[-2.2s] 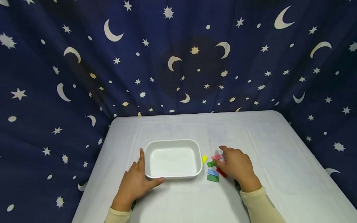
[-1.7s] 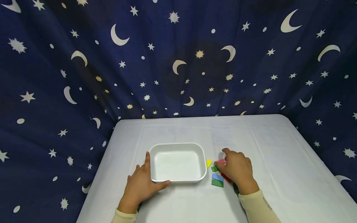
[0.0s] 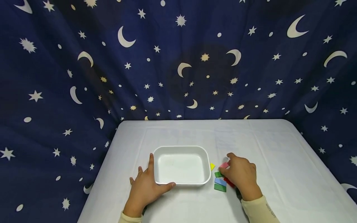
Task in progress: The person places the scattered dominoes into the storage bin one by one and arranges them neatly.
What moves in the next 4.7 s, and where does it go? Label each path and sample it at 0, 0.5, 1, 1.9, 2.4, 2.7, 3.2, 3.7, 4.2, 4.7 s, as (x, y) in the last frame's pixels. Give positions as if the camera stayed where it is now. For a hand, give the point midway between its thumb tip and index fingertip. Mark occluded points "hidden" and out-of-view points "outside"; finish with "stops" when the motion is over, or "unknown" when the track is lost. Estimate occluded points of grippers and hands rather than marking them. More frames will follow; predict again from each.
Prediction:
pink domino: (224, 165) (224, 166) (224, 166) (217, 156) (214, 151) (209, 149) (200, 146) (190, 145) (179, 141) (163, 143)
right hand: (231, 164) (231, 164) (230, 164) (225, 154) (221, 150) (216, 147) (207, 146) (197, 144) (185, 140) (168, 142)

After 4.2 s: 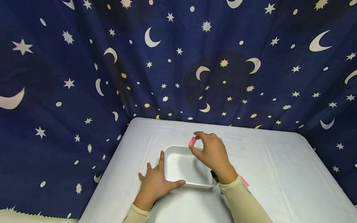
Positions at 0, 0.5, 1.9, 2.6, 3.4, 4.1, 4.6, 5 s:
pink domino: (192, 142) (176, 142) (169, 158) stops
right hand: (198, 141) (181, 141) (175, 158) (175, 158) (174, 159) (174, 153) (183, 156) (197, 161)

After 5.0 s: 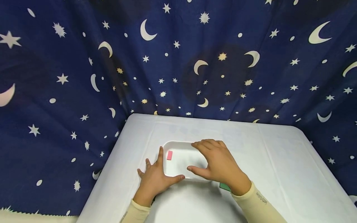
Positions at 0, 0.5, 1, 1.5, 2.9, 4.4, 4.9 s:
right hand: (196, 157) (214, 172) (228, 173) (238, 168) (245, 178) (242, 173) (241, 173)

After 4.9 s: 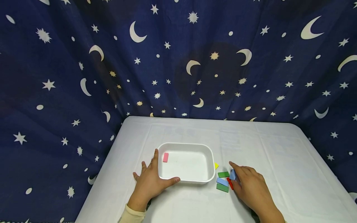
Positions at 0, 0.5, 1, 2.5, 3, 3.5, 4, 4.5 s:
light blue domino: (233, 175) (231, 173) (229, 161) (172, 153) (170, 156) (168, 159) stops
right hand: (237, 173) (235, 170) (233, 160) (175, 152) (174, 157) stops

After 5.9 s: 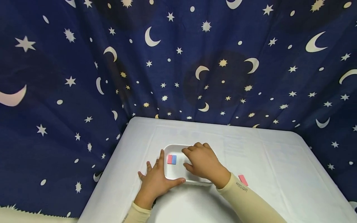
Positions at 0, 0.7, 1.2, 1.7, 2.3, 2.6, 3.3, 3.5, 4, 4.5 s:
right hand: (190, 159) (222, 173) (236, 180) (248, 180) (244, 185) (246, 185) (243, 186) stops

